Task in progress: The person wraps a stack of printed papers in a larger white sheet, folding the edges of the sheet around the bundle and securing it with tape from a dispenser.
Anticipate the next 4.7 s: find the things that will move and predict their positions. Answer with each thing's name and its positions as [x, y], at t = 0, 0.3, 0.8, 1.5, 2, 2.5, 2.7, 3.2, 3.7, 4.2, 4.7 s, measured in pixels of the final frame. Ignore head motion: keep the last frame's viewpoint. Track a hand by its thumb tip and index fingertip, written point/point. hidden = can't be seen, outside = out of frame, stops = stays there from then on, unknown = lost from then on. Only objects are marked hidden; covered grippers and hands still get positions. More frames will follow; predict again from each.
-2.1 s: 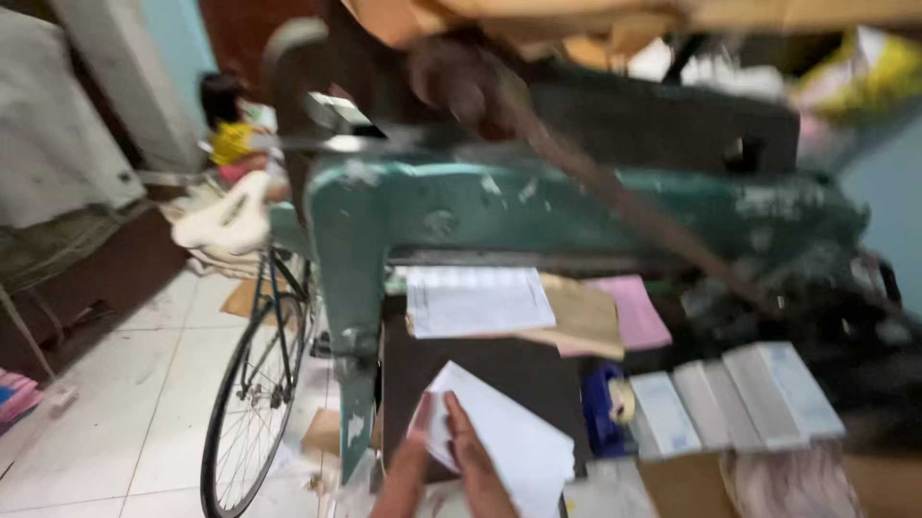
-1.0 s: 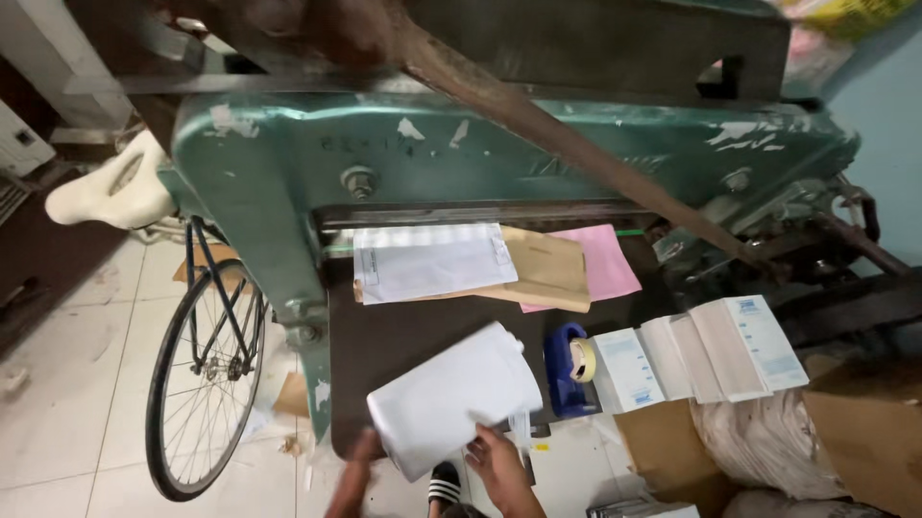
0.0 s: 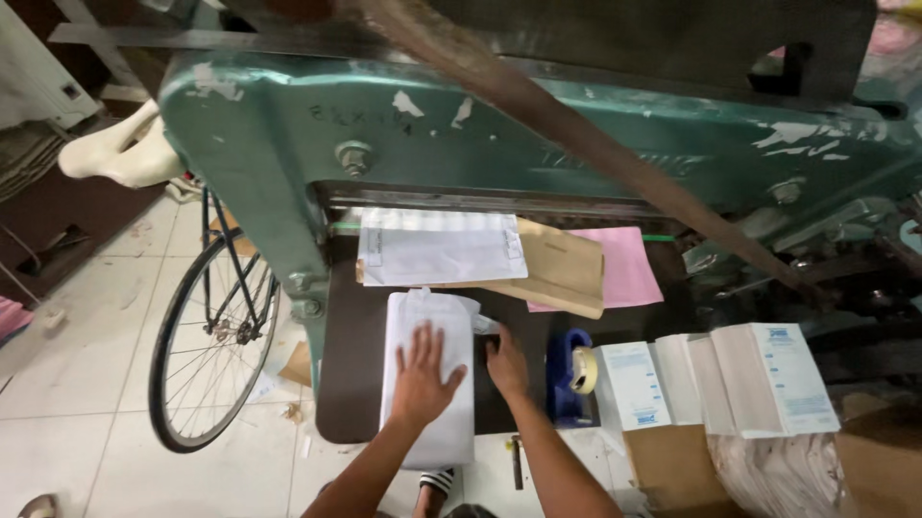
white paper-wrapped bundle: [429, 377] [427, 375] [426, 373] [427, 378] [428, 384] [411, 391] [409, 393] [424, 399] [433, 396] stops
small white paper scrap: [486, 325] [482, 323] [480, 324] [552, 300] hidden hidden hidden hidden [461, 497] hidden hidden
left hand: [462, 371]/[437, 333] [484, 370]/[464, 328] [489, 372]/[462, 327] [492, 378]/[458, 327] [448, 362]/[417, 327] [429, 364]/[420, 328] [430, 363]/[418, 330] [441, 367]/[425, 337] [449, 368]/[431, 339] [450, 369]/[427, 341] [408, 327]/[366, 319]
right hand: [489, 341]/[497, 324] [481, 342]/[478, 321] [491, 329]/[489, 321] [568, 307]/[565, 296] [573, 460]/[562, 460] outside outside outside [440, 516]/[440, 514] [486, 363]/[502, 350] [440, 324]/[455, 298]

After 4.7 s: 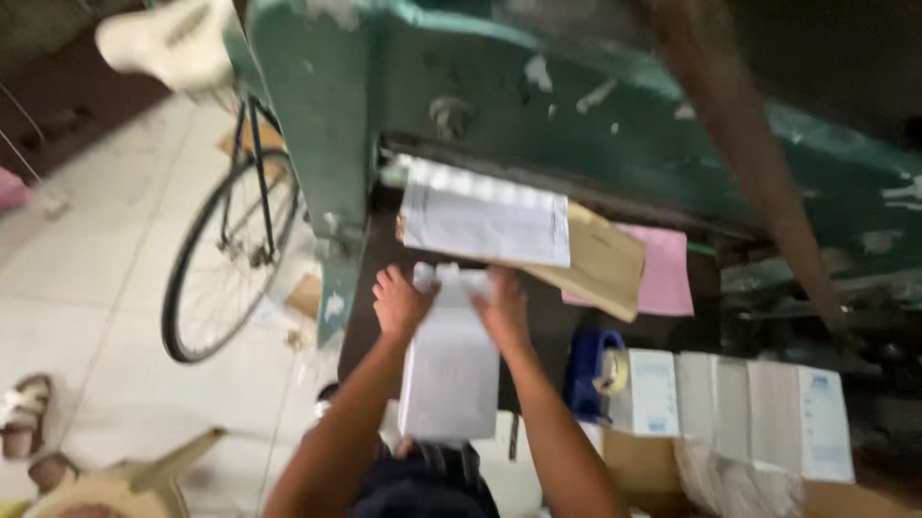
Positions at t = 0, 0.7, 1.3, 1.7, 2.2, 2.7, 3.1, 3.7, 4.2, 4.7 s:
white paper-wrapped bundle: [451, 357] [453, 355] [451, 373] [455, 384] [455, 381] [454, 379] [456, 383] [457, 396] [496, 364] [493, 363]
left hand: [438, 291]/[397, 273] [446, 303]/[433, 305] [430, 304]/[422, 309] [447, 300]/[435, 302] [452, 361]/[444, 316] [456, 358]/[448, 316] [460, 358]/[447, 319] [465, 376]/[459, 329] [476, 396]/[476, 361] [478, 385]/[504, 353]
right hand: [471, 293]/[491, 270] [468, 307]/[489, 295] [476, 309]/[483, 298] [453, 342]/[465, 321] [457, 334]/[471, 314] [480, 308]/[477, 305] [475, 311]/[470, 314] [469, 360]/[480, 332] [500, 394]/[516, 353] [502, 387]/[506, 356]

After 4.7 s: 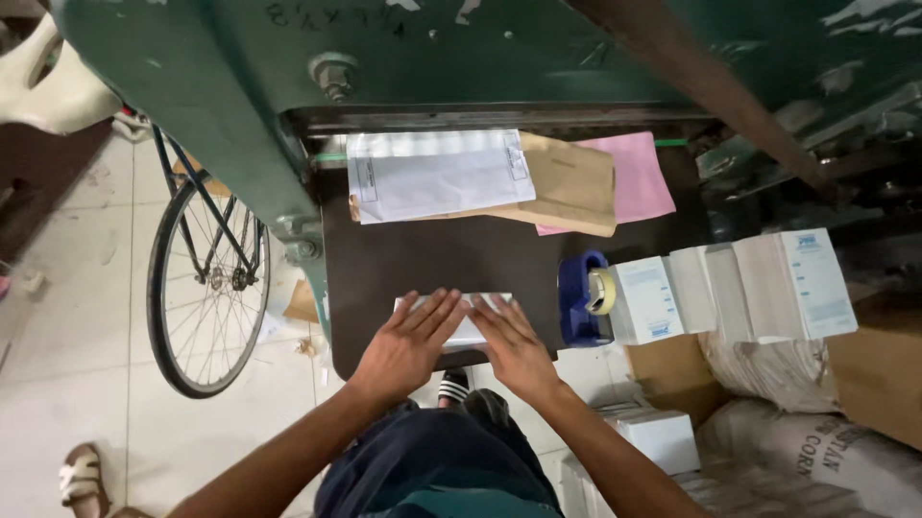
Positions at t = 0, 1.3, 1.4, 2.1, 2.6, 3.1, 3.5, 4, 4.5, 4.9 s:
white paper-wrapped bundle: [455, 319] [461, 329] [457, 330] [453, 329] [456, 327] [457, 332] [452, 332] [434, 333] [442, 332] [444, 330]
left hand: [446, 345]/[462, 307] [454, 343]/[457, 329] [452, 345]/[453, 331] [449, 336]/[449, 335] [445, 343]/[455, 321] [432, 355]/[431, 333] [433, 361]/[422, 333] [427, 356]/[413, 326] [434, 357]/[427, 324] [424, 356]/[436, 333]
right hand: [474, 340]/[466, 309] [605, 320]/[600, 323] [615, 331]/[613, 327] [491, 336]/[500, 284] [614, 350]/[616, 337] [626, 348]/[624, 348] [593, 377]/[598, 388] [440, 330]/[429, 290] [436, 328]/[451, 276] [467, 329]/[487, 278]

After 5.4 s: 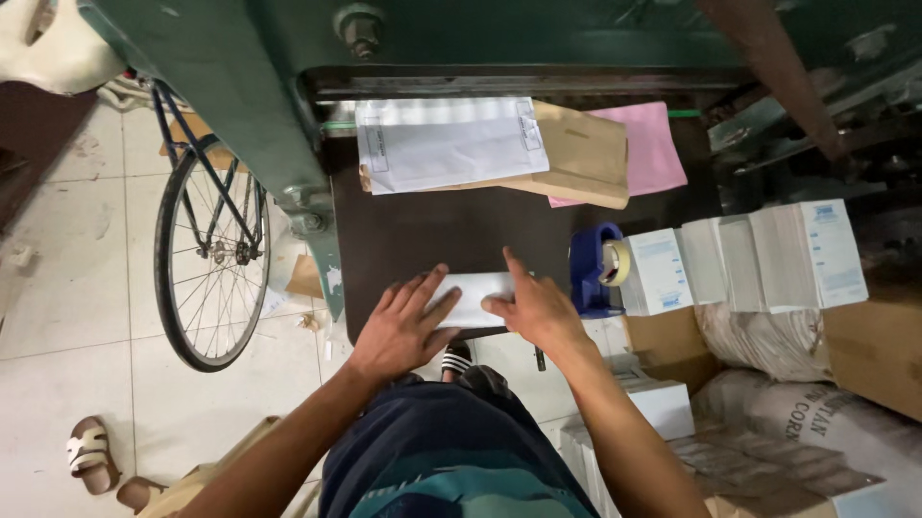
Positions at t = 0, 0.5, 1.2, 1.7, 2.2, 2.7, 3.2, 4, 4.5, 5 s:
white paper-wrapped bundle: [473, 301] [472, 294] [417, 301] [410, 308] [435, 332] [436, 333] [435, 332] [436, 330] [440, 342] [444, 345]
left hand: [459, 327]/[461, 293] [457, 329]/[454, 267] [443, 320]/[444, 292] [449, 285]/[410, 260] [453, 292]/[436, 264] [426, 275]/[408, 244] [435, 274]/[425, 267] [441, 277]/[422, 269] [428, 275]/[423, 274] [438, 289]/[430, 281]
right hand: [492, 301]/[507, 250] [571, 365]/[573, 341] [619, 308]/[617, 316] [455, 353]/[449, 344] [450, 261]/[438, 246] [446, 263]/[442, 265] [618, 295]/[610, 304] [545, 328]/[535, 315] [421, 262]/[435, 259] [443, 277]/[457, 253]

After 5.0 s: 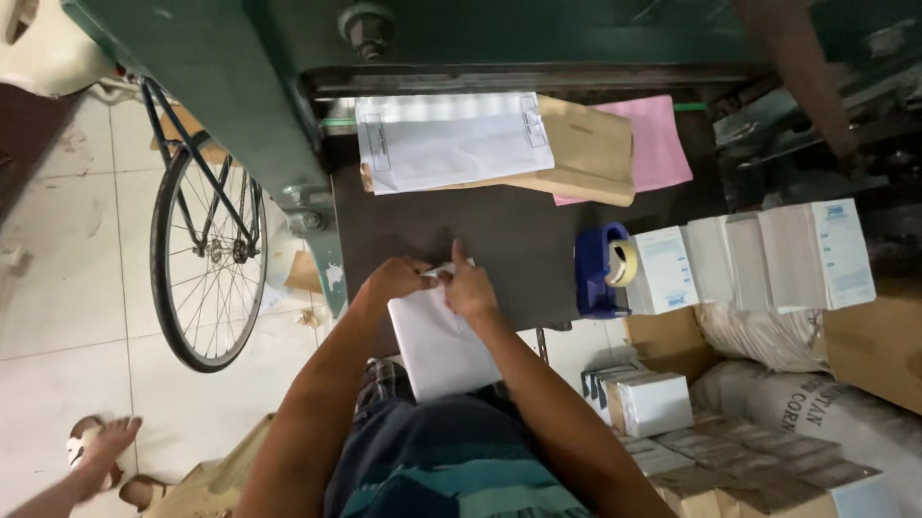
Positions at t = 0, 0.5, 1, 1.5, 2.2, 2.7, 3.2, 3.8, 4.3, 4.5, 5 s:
white paper-wrapped bundle: [445, 337] [449, 330] [438, 329] [444, 333] [560, 494] outside outside [851, 512] hidden hidden hidden
large white wrapping sheet: [452, 142] [452, 142] [452, 142] [452, 142] [452, 142] [452, 142] [452, 142] [452, 142] [437, 149] [441, 145] [479, 317]
left hand: [439, 281]/[431, 272] [446, 270]/[435, 257] [445, 271]/[432, 242] [428, 305]/[401, 282] [563, 455]/[547, 423] outside/[917, 510] [828, 500]/[801, 467] [500, 405]/[481, 402] [424, 184]/[432, 138] [436, 191]/[439, 188] [431, 326]/[418, 325]
right hand: [445, 269]/[459, 245] [465, 303]/[491, 261] [470, 366]/[462, 364] [484, 357]/[467, 358] outside outside outside [600, 437]/[601, 421] [556, 389]/[562, 367] [547, 414]/[541, 397] [523, 338]/[515, 313]

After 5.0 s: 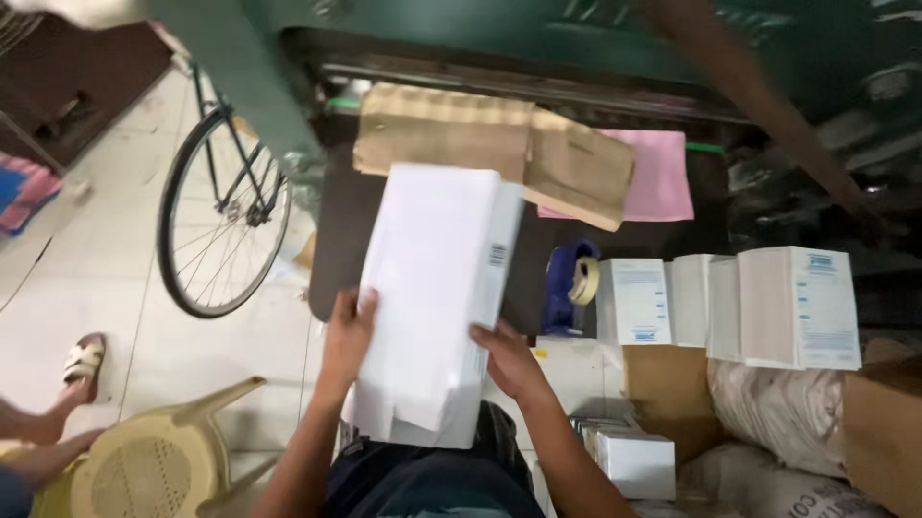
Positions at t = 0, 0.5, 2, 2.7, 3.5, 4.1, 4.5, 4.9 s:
large white wrapping sheet: [432, 302] [434, 284] [418, 232] [397, 242] [415, 231] [410, 219] stops
stack of blue-printed papers: [637, 301] [637, 301] [637, 301] [637, 301] [637, 301] [632, 301] [656, 302] [482, 342]
left hand: [372, 291]/[367, 293] [360, 304]/[360, 295] [301, 385]/[313, 372] [403, 342]/[383, 312] [421, 303]/[404, 257] [460, 317]/[448, 280] [406, 325]/[394, 293] [376, 267]/[423, 294]
right hand: [467, 329]/[469, 306] [472, 297]/[480, 286] [565, 219]/[595, 200] [453, 295]/[462, 267] [451, 287]/[469, 260] [648, 320]/[635, 330] [650, 319]/[662, 316] [538, 379]/[526, 368]

